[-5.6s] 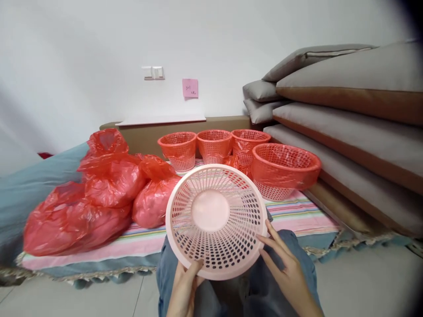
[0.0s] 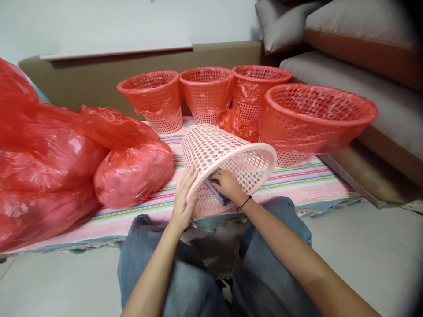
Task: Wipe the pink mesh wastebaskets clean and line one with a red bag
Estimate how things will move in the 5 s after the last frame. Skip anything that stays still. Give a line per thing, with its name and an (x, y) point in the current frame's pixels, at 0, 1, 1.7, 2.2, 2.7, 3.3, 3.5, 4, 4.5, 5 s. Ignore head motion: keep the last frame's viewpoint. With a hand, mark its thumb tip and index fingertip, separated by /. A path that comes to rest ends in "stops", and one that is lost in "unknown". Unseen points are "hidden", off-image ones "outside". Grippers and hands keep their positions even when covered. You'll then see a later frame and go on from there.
gray-purple cleaning cloth: (219, 188) (222, 183) (217, 187) (212, 197) (222, 184) (217, 194) (215, 197) (220, 185) (216, 189) (216, 186)
right hand: (212, 182)/(211, 179) (210, 189)/(216, 181) (208, 191)/(212, 187) (206, 190)/(199, 190) (217, 186)/(217, 182) (209, 196)/(211, 195) (208, 196)/(207, 198) (217, 178)/(208, 172) (210, 185)/(213, 186) (208, 194)/(207, 180)

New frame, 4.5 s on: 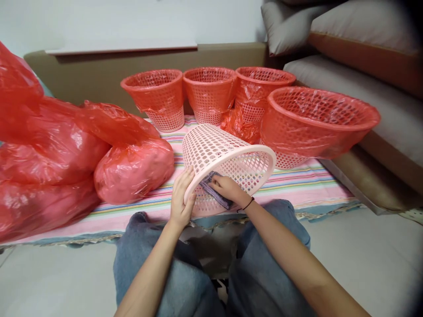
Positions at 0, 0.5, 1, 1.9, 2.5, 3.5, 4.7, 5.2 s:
pink mesh wastebasket: (223, 164) (222, 163) (220, 168) (204, 171) (200, 166) (201, 170) (199, 171) (197, 170)
gray-purple cleaning cloth: (215, 189) (216, 186) (215, 188) (216, 176) (213, 167) (207, 209) hidden hidden
left hand: (196, 194)/(196, 173) (196, 194)/(197, 172) (194, 195)/(194, 176) (171, 192)/(162, 171) (165, 184)/(166, 165) (164, 188)/(164, 174) stops
right hand: (210, 185)/(213, 186) (207, 193)/(206, 179) (210, 200)/(205, 184) (198, 163)/(201, 156) (196, 168)/(194, 156) (204, 226)/(196, 211) unknown

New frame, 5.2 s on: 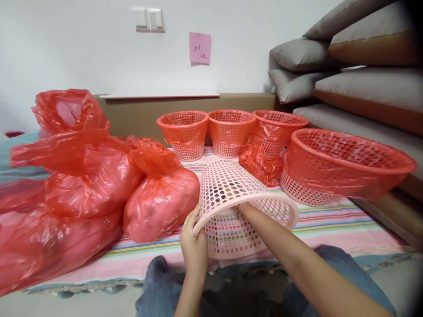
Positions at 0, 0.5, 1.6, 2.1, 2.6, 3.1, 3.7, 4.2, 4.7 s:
pink mesh wastebasket: (237, 204) (239, 204) (240, 206) (241, 205) (241, 204) (241, 204) (240, 204) (260, 212) (283, 220)
gray-purple cleaning cloth: hidden (224, 209) (232, 228) (220, 226) (221, 224) (223, 223) (229, 241) (250, 235) (258, 221)
left hand: (200, 224)/(202, 207) (199, 225)/(200, 208) (200, 226)/(202, 210) (201, 225)/(202, 211) (202, 225)/(204, 212) (202, 225)/(204, 212) (201, 224)/(200, 211) (222, 224)/(216, 210) (245, 239)/(240, 212)

